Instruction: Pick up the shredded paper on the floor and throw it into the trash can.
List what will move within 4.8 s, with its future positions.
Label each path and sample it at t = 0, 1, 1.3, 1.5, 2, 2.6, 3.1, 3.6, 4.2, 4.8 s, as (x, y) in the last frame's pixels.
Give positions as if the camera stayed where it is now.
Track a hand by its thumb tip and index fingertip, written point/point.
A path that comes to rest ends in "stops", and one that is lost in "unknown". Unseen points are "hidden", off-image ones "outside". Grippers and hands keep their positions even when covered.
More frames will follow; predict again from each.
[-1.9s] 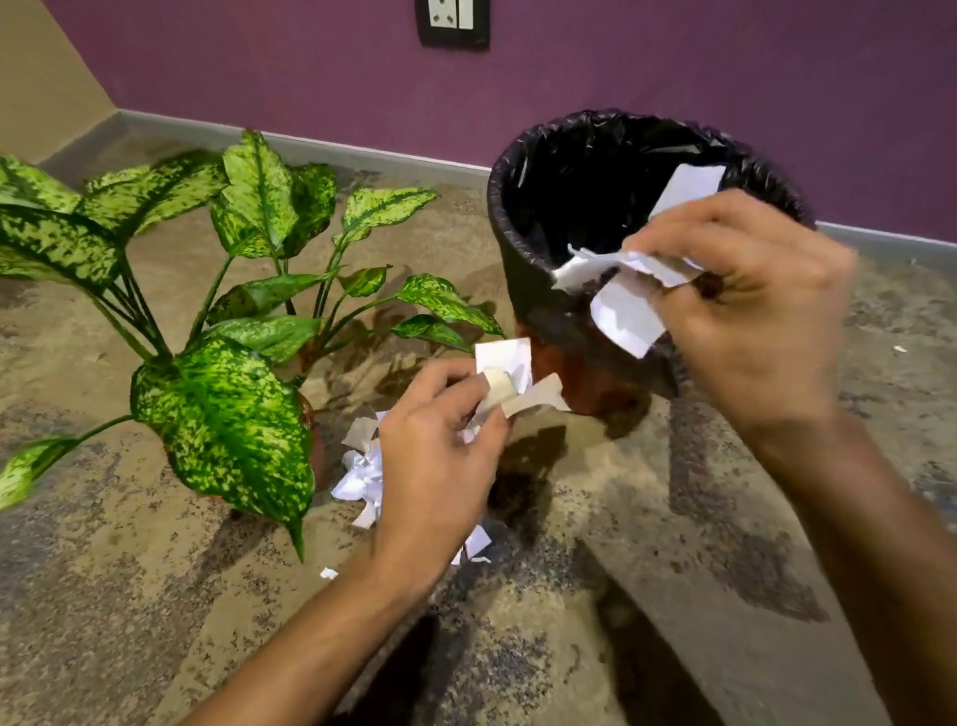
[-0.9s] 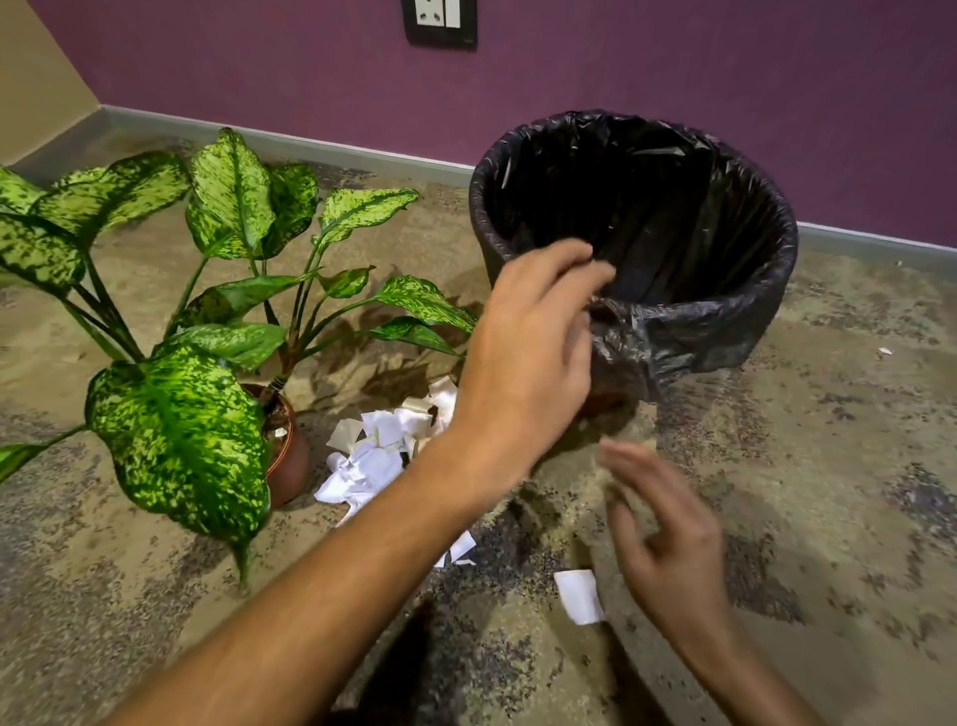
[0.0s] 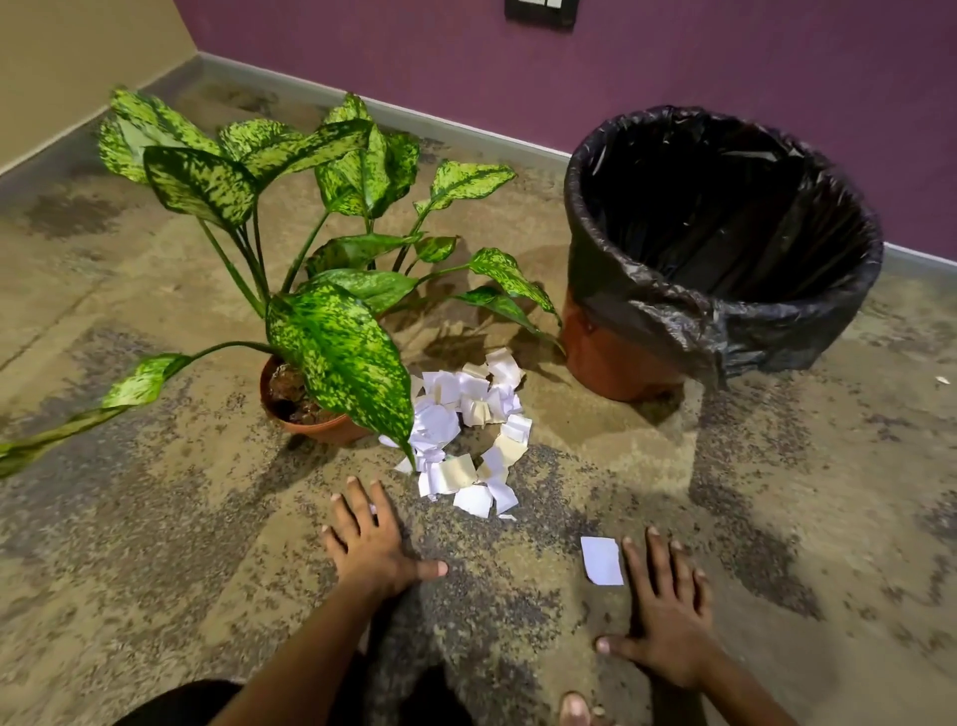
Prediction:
pile of torn paper scraps: (464, 431) (464, 431) (464, 431) (464, 431) (499, 378) (493, 370) (513, 471) (513, 479) (510, 477) (530, 505)
left hand: (459, 557)/(362, 479) (458, 564)/(372, 486) (469, 556)/(394, 462) (476, 529)/(402, 438) (484, 459)/(462, 387) (492, 402)/(488, 359) (497, 518)/(497, 422) (499, 536)/(482, 434) (466, 380)/(429, 363) (535, 473)/(527, 414)
right hand: (591, 639)/(636, 536) (587, 615)/(633, 536) (539, 520)/(581, 469) (521, 488)/(552, 431) (487, 466)/(507, 400) (468, 392)/(464, 356) (511, 474)/(510, 413) (526, 504)/(534, 420) (540, 487)/(567, 411) (580, 502)/(566, 426)

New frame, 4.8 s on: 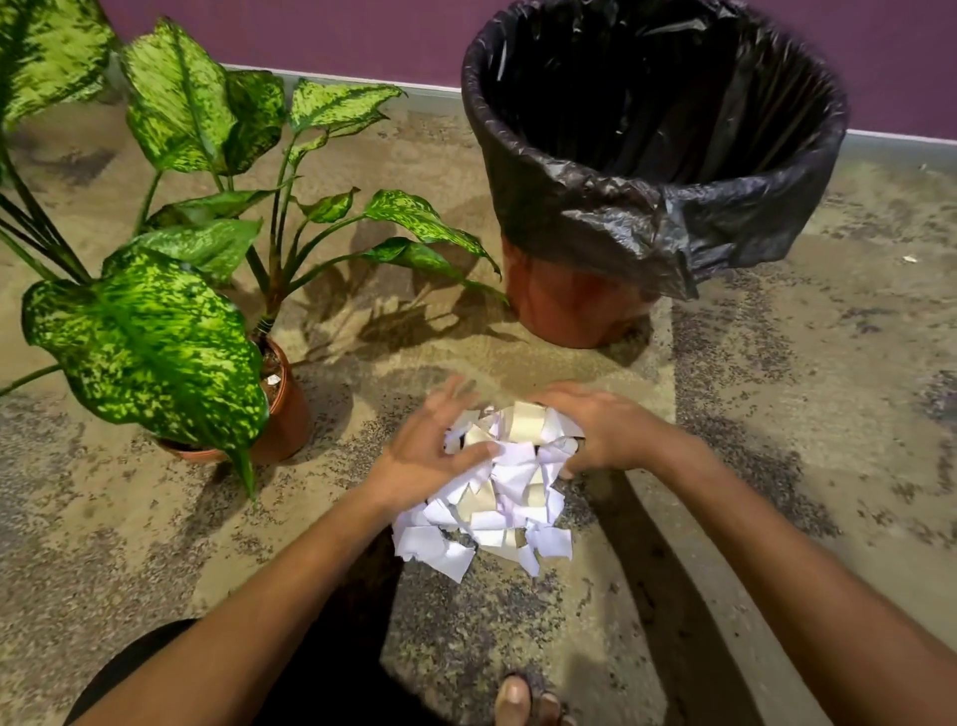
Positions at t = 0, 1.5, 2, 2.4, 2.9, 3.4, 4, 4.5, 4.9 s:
pile of torn paper scraps: (496, 486) (508, 527) (508, 527) (508, 527) (508, 527) (469, 493) (501, 502) (485, 472) (489, 480)
handful of white and beige scraps: hidden (645, 173) (664, 117) hidden hidden hidden hidden hidden hidden
small bunch of white scraps: hidden (508, 392) (621, 224) (673, 42) hidden hidden hidden hidden hidden
left hand: (501, 447)/(482, 383) (473, 384)/(509, 374) (574, 247)/(621, 224) (639, 98)/(659, 20) (606, 375)/(597, 300) (438, 542)/(424, 434) (443, 533)/(434, 426) (459, 495)/(441, 417) (449, 474)/(445, 401)
right hand: (560, 468)/(529, 387) (712, 140)/(654, 114) (719, 104)/(679, 32) (747, 235)/(713, 201) (534, 442)/(543, 392) (491, 520)/(484, 436) (569, 571)/(564, 440) (554, 480)/(504, 392) (558, 429)/(530, 380)

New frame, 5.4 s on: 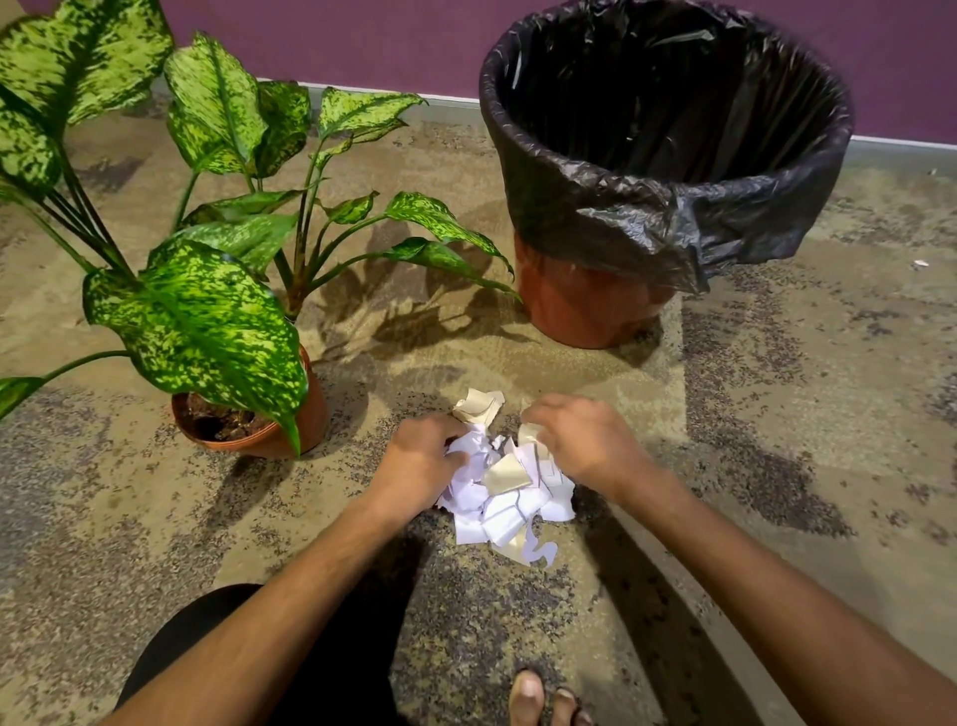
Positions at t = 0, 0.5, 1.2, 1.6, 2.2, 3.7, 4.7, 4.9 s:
pile of torn paper scraps: (501, 486) (518, 497) (518, 497) (518, 497) (525, 494) (535, 497) stops
beige paper scrap: (531, 437) (555, 332) hidden hidden hidden hidden hidden hidden
crumpled white paper scraps: (467, 454) (467, 409) (590, 234) (652, 81) hidden hidden hidden hidden
small bunch of white scraps: hidden hidden hidden hidden hidden (501, 420) (643, 159) hidden
left hand: (462, 452)/(466, 428) (458, 397)/(452, 377) (572, 221)/(575, 207) (616, 68)/(636, 24) (495, 453)/(495, 381) (501, 411)/(503, 394) (681, 90)/outside (660, 181)/(685, 107)
right hand: (548, 426)/(516, 407) (578, 292)/(560, 281) (696, 62)/(687, 35) (672, 318)/(653, 301) (574, 492)/(606, 429) (724, 58)/outside (631, 410)/(607, 387) (591, 471)/(591, 419)

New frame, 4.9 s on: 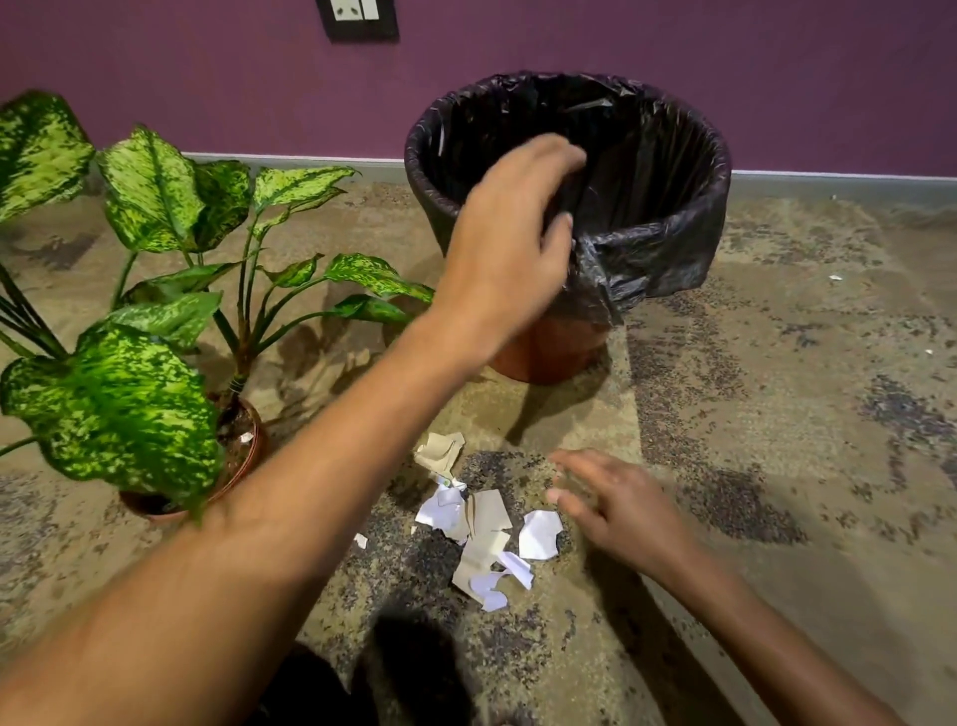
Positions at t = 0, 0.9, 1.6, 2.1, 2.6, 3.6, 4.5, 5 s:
pile of torn paper scraps: (481, 534) (459, 523) (460, 535) (456, 530) (457, 511) (450, 529) hidden hidden
wad of white paper scraps: hidden hidden (517, 361) (567, 219) hidden hidden hidden hidden
white and cream paper scraps: (440, 452) (440, 452) (440, 452) (440, 452) (440, 452) (440, 452) (520, 282) (576, 204)
left hand: (561, 233)/(572, 170) (421, 541)/(428, 478) (452, 545)/(460, 516) (444, 533)/(454, 529) (443, 528)/(457, 523) (363, 537)/(382, 494) (409, 553)/(418, 552) (423, 513)/(428, 505)
right hand: (545, 505)/(543, 452) (482, 534)/(456, 498) (538, 342)/(515, 333) (583, 193)/(567, 121) (475, 496)/(437, 436) (487, 536)/(449, 535) (513, 262)/(507, 245) (600, 172)/(571, 145)

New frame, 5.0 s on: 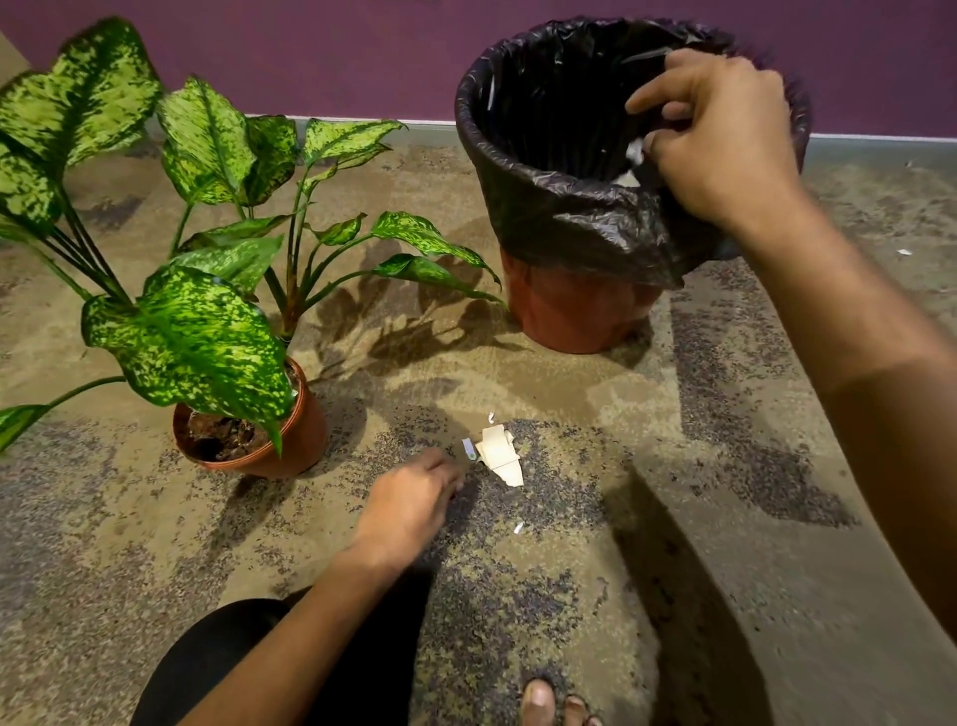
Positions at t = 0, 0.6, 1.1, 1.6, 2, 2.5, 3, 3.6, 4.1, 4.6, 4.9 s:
cream paper piece: (499, 454) (499, 454) (499, 454) (499, 454) (487, 461) (490, 465) (485, 495) (488, 491) (499, 370) (615, 110) (645, 175)
left hand: (460, 474)/(465, 467) (601, 83)/(617, 64) (500, 386)/(503, 379) (470, 453)/(470, 424) (467, 456)/(476, 443) (453, 456)/(466, 449) (449, 470)/(461, 453) (456, 473)/(464, 471) (480, 482)/(484, 468) (473, 440)/(475, 418) (482, 422)/(486, 406)
right hand: (667, 122)/(636, 92) (581, 410)/(564, 409) (521, 513)/(503, 508) (519, 466)/(517, 471) (510, 483)/(508, 483) (508, 482)/(503, 485) (495, 493)/(492, 496) (511, 498)/(501, 502) (520, 378)/(514, 382) (656, 62)/(642, 58) (665, 110)/(637, 106)

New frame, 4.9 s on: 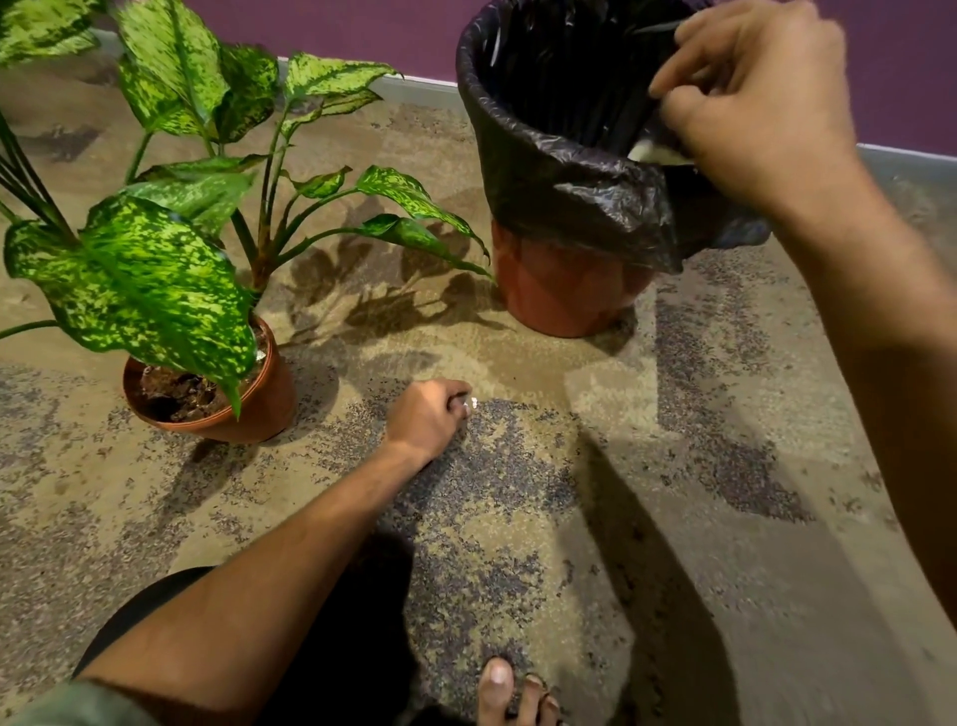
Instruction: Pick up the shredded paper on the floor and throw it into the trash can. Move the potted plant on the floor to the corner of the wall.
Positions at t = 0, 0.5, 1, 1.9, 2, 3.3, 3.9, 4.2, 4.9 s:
tiny white paper bits: (471, 403) (479, 405) (483, 430) (492, 430) (493, 425) hidden hidden hidden hidden
left hand: (460, 400)/(464, 383) (470, 411)/(482, 402) (476, 431)/(483, 424) (478, 439)/(490, 428) (480, 435)/(491, 424) (404, 407)/(403, 376) (267, 490)/(276, 456) (225, 548)/(170, 471) (242, 559)/(171, 467)
right hand: (685, 79)/(654, 73) (521, 270)/(506, 272) (491, 441)/(488, 421) (488, 439)/(483, 437) (489, 434)/(487, 436) (577, 122)/(568, 115) (366, 415)/(356, 371) (334, 430)/(324, 355) (288, 439)/(303, 385)

